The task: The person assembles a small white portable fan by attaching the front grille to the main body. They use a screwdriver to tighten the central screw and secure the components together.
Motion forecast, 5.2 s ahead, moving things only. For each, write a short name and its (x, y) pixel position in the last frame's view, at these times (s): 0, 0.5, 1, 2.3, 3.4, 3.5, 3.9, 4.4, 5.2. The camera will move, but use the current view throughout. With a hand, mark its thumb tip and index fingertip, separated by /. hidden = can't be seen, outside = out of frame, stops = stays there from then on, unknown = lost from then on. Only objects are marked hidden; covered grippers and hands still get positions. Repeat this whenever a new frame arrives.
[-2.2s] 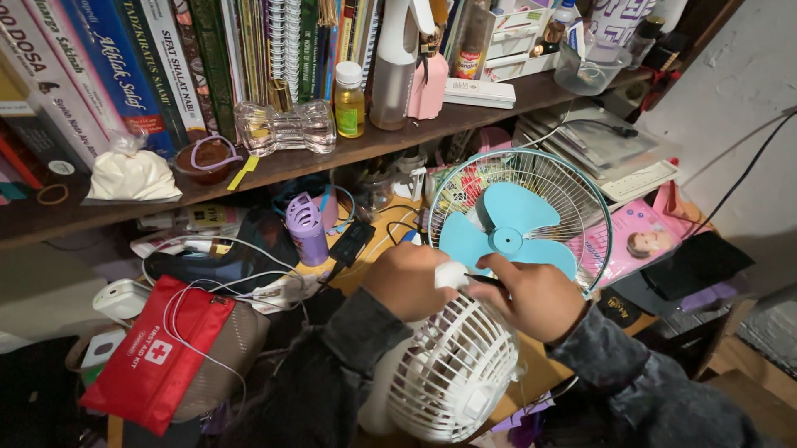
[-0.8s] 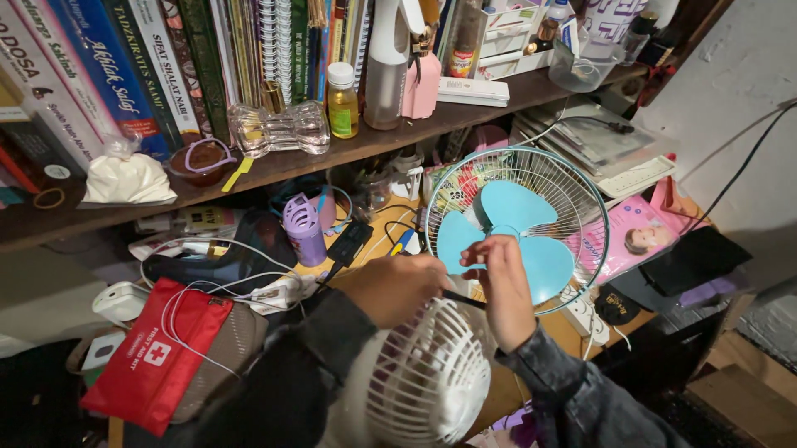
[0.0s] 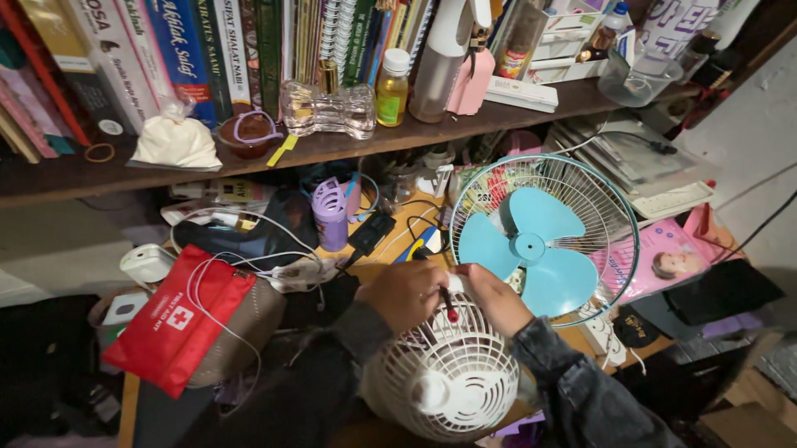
small white portable fan: (442, 363) (467, 366) (477, 366) (480, 372) (482, 368) (481, 367) (466, 362) (462, 347) (424, 297)
small black screwdriver with red cap: (447, 302) (461, 297) hidden hidden (510, 296) (501, 297) (489, 272) (513, 289) (556, 320)
left hand: (440, 291)/(446, 282) (475, 303)/(478, 293) (473, 287)/(478, 286) (492, 310)/(500, 315) (496, 293)/(500, 281) (501, 299)/(494, 282) (477, 284)/(461, 234) (467, 280)/(444, 269) (491, 298)/(487, 278)
right hand: (473, 267)/(452, 272) (505, 293)/(487, 284) (502, 292)/(497, 281) (509, 294)/(495, 296) (525, 265)/(498, 284) (508, 279)/(489, 289) (502, 289)/(490, 296) (548, 280)/(533, 274) (534, 297)/(505, 294)

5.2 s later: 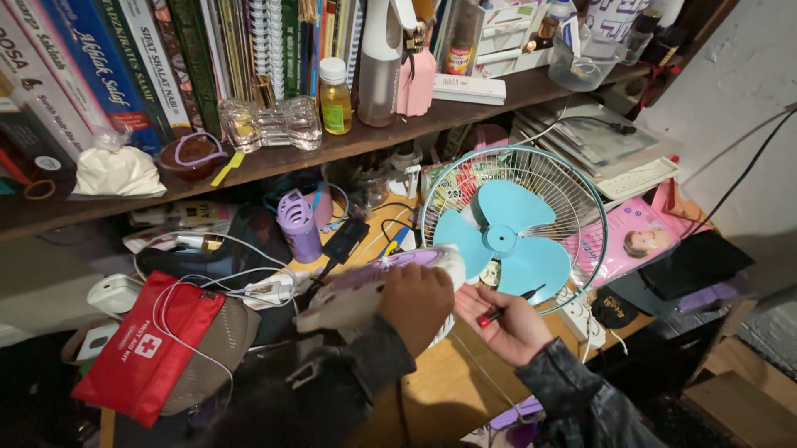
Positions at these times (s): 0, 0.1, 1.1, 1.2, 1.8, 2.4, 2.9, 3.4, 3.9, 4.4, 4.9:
small white portable fan: (371, 296) (369, 302) (427, 342) (421, 342) (381, 313) (380, 313) (404, 315) (422, 317) (427, 318) stops
small black screwdriver with red cap: (508, 306) (509, 308) (517, 296) (513, 287) (430, 266) (419, 269) (438, 269) (457, 267) (463, 266) (467, 269) (504, 268)
left hand: (437, 290)/(432, 272) (436, 294)/(435, 278) (455, 308)/(446, 268) (443, 298)/(435, 263) (381, 262)/(386, 246) (384, 267)/(389, 249) (418, 268)/(419, 251) (439, 264)/(436, 255) stops
right hand: (486, 286)/(459, 286) (485, 291)/(459, 294) (487, 297)/(465, 298) (485, 284)/(461, 283) (431, 275)/(429, 260) (412, 276)/(418, 264) (446, 273)/(453, 275) (462, 271)/(472, 274) (467, 273)/(476, 272) (470, 274)/(477, 271) (485, 275)/(477, 273)

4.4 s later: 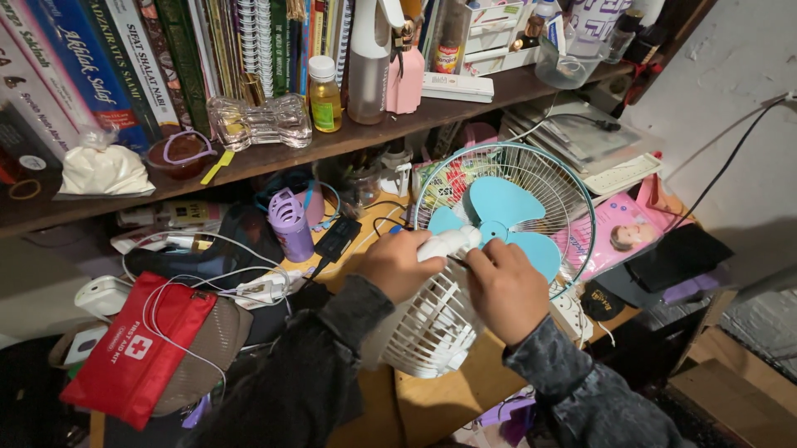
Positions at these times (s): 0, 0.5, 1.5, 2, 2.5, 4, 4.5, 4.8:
small white portable fan: (426, 311) (426, 310) (421, 313) (412, 308) (404, 258) (451, 333) (442, 340) (443, 334)
small black screwdriver with red cap: (460, 261) (496, 261) (470, 264) (477, 236) (433, 105) (515, 253) (476, 245) (494, 244)
left hand: (442, 258)/(435, 248) (438, 256)/(433, 247) (447, 267)/(444, 259) (419, 257)/(420, 237) (392, 229)/(394, 202) (407, 276)/(415, 260) (459, 277)/(450, 252) (432, 261)/(423, 244)
right hand: (463, 266)/(470, 264) (477, 268)/(470, 266) (448, 271)/(457, 259) (458, 242)/(461, 237) (417, 113)/(427, 108) (500, 258)/(499, 254) (464, 253)/(458, 244) (473, 254)/(471, 246)

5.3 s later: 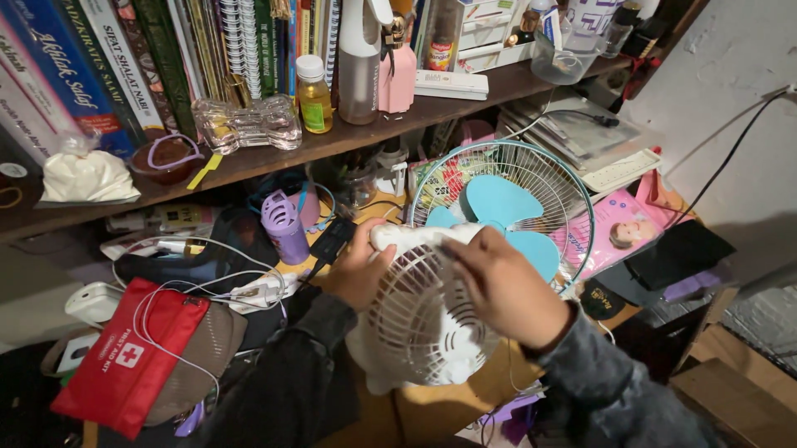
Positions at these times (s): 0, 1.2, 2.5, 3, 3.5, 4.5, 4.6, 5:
small white portable fan: (421, 311) (424, 326) (457, 335) (456, 335) (466, 333) (476, 334) stops
small black screwdriver with red cap: (446, 251) (439, 268) (483, 274) (474, 275) (488, 277) (499, 276) stops
left hand: (387, 251)/(380, 223) (409, 258)/(415, 247) (458, 262)/(444, 239) (459, 263)/(445, 243) (467, 272)/(448, 248) (479, 276)/(458, 249) (480, 273)/(459, 246) (476, 269)/(455, 246)
right hand: (458, 270)/(448, 246) (436, 276)/(445, 266) (473, 282)/(491, 274) (472, 283)/(480, 273) (476, 285)/(487, 270) (495, 288)/(493, 266) (493, 286)/(489, 267) (486, 285)/(484, 266)

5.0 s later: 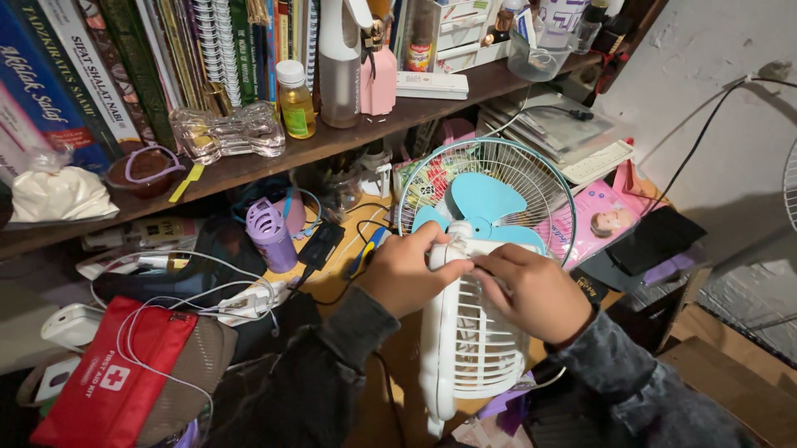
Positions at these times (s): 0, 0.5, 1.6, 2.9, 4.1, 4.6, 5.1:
small white portable fan: (471, 331) (466, 331) (446, 338) (448, 336) (420, 332) (407, 290) (401, 275)
small black screwdriver with red cap: (488, 273) (483, 271) (474, 280) (476, 268) (449, 216) (403, 87) (413, 85)
left hand: (469, 267)/(447, 245) (461, 267)/(441, 246) (437, 272)/(436, 254) (442, 268)/(435, 252) (384, 292)/(383, 253) (370, 286)/(379, 257) (381, 257)/(385, 238)
right hand: (479, 282)/(476, 263) (477, 280)/(476, 260) (464, 286)/(462, 267) (449, 283)/(463, 258) (430, 234)/(436, 223) (394, 100)/(403, 92) (396, 92)/(404, 84)

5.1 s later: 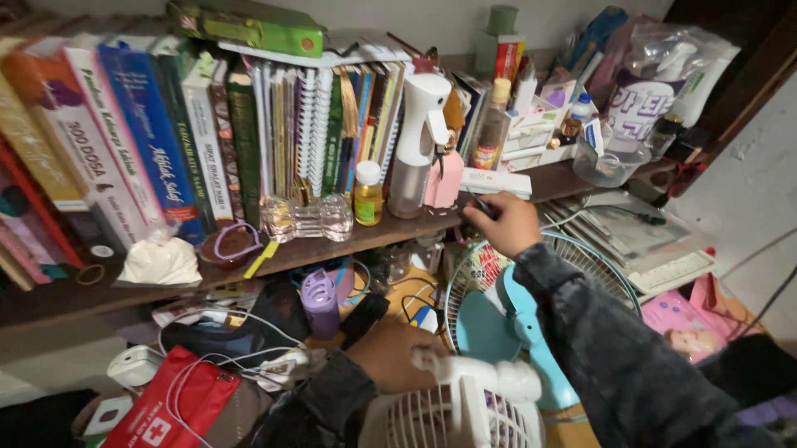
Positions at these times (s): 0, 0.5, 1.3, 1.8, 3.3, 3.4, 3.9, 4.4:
small white portable fan: (455, 408) outside outside outside outside outside outside outside
small black screwdriver with red cap: (484, 207) (554, 369) (522, 378) (514, 396) (509, 403) (509, 401) (503, 396) (506, 395)
left hand: (436, 385)/(441, 360) (442, 371)/(462, 354) (485, 416)/(476, 382) (464, 386)/(458, 363) (485, 393)/(469, 373) (484, 390)/(468, 370) stops
right hand: (468, 212)/(475, 204) (534, 374)/(530, 359) (499, 397)/(499, 372) (517, 407)/(516, 389) (509, 407)/(526, 419) (508, 408)/(521, 414) (521, 421)/(518, 402) (506, 404)/(518, 409)

